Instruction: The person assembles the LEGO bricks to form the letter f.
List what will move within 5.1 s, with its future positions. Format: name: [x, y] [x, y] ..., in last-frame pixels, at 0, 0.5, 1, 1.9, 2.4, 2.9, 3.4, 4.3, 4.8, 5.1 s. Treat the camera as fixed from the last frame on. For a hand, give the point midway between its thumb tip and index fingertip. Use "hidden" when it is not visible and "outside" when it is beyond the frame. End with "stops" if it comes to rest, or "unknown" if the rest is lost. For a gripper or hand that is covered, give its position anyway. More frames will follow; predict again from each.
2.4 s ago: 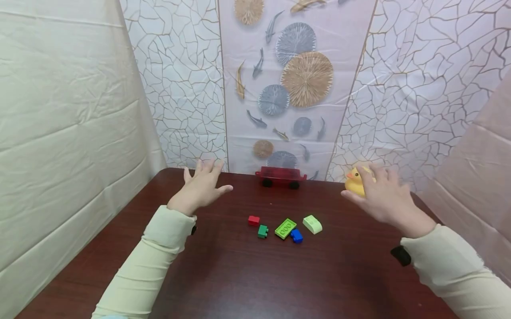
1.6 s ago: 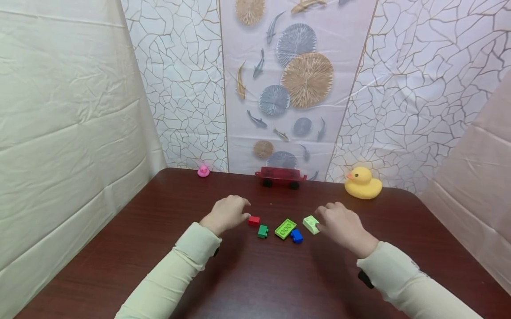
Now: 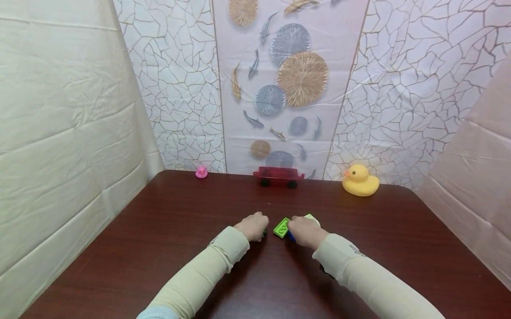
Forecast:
small dark green LEGO brick: [265, 232] [262, 234] [263, 237] [263, 236] [263, 238] [264, 242] stops
small blue LEGO brick: [291, 237] [292, 237] [292, 237] [282, 234] [269, 228] [264, 230] stops
right hand: [299, 234] [300, 233] [299, 236] [285, 234] [272, 229] [269, 231] [267, 233] [268, 234] [275, 228] [289, 226]

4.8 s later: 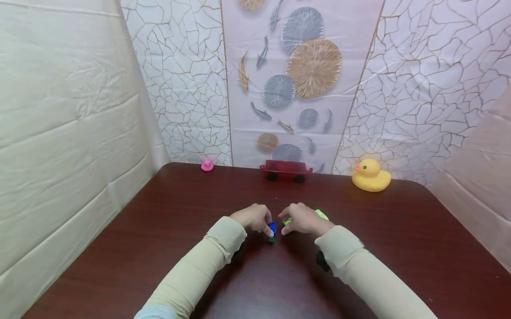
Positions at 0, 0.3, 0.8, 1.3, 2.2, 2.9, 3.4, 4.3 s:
flat lime green LEGO plate: [287, 222] [291, 224] [293, 230] [292, 231] [280, 224] stops
right hand: [284, 225] [298, 222] [297, 227] [301, 236] [286, 227] [284, 227] stops

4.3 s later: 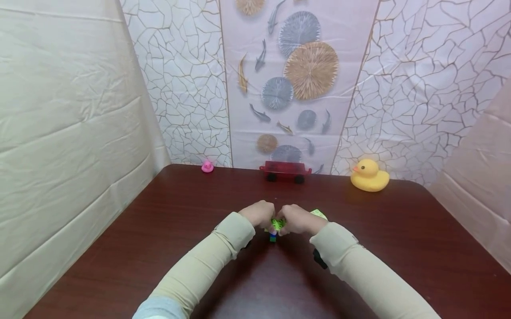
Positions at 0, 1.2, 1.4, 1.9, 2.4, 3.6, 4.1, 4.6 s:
small dark green LEGO brick: [272, 239] [256, 242] [256, 242] [257, 241] [267, 240] stops
small blue LEGO brick: [273, 235] [256, 239] [256, 238] [257, 237] [267, 237] stops
flat lime green LEGO plate: [277, 225] [264, 228] [264, 228] [265, 228] [275, 227] stops
small red LEGO brick: hidden [261, 215] [261, 216] [273, 217] [295, 227] [295, 227] [284, 214] [272, 218]
left hand: [277, 229] [261, 231] [260, 231] [263, 231] [273, 230] stops
right hand: [281, 229] [275, 219] [267, 214] [281, 219] [300, 227] [299, 226] [286, 215] [275, 220]

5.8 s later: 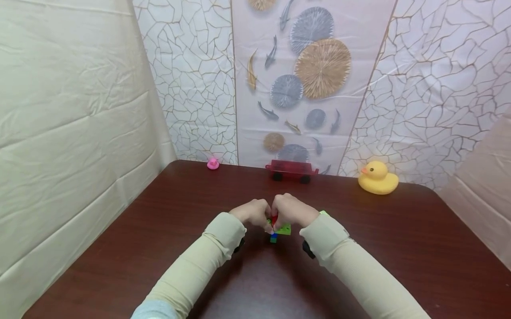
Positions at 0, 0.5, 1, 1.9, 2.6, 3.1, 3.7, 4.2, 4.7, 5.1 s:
pale green curved LEGO brick: [323, 214] [323, 214] [323, 214] [318, 221] [294, 216] [285, 217] [278, 219] stops
right hand: [277, 224] [278, 225] [319, 210] [323, 221] [297, 217] [287, 218] [282, 219] stops

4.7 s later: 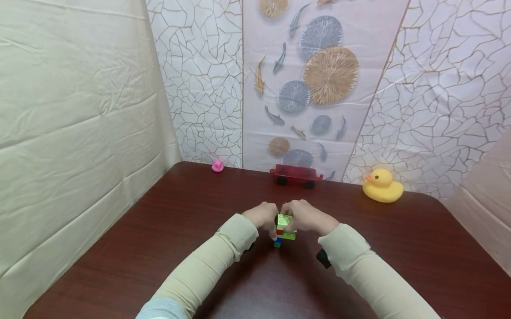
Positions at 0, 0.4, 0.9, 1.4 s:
right hand: [287, 224] [287, 223] [298, 234] [296, 235]

